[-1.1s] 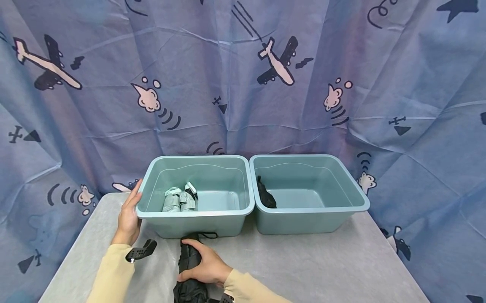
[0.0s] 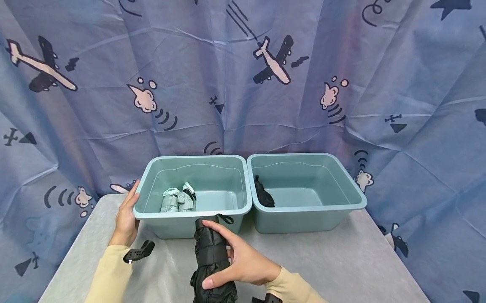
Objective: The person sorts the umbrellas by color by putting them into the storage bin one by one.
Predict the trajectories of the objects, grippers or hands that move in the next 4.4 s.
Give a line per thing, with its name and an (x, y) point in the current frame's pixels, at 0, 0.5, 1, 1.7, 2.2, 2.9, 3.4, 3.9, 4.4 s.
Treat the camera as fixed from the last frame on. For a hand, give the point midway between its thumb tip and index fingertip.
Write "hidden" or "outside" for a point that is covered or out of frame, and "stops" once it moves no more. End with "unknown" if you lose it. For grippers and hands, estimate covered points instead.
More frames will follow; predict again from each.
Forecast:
black folded umbrella: (213, 263) (241, 234) (264, 205) (285, 179) (283, 183) (279, 187) (278, 190) (277, 192) (277, 194)
right hand: (214, 248) (245, 218) (268, 189) (286, 167) (281, 177) (278, 187) stops

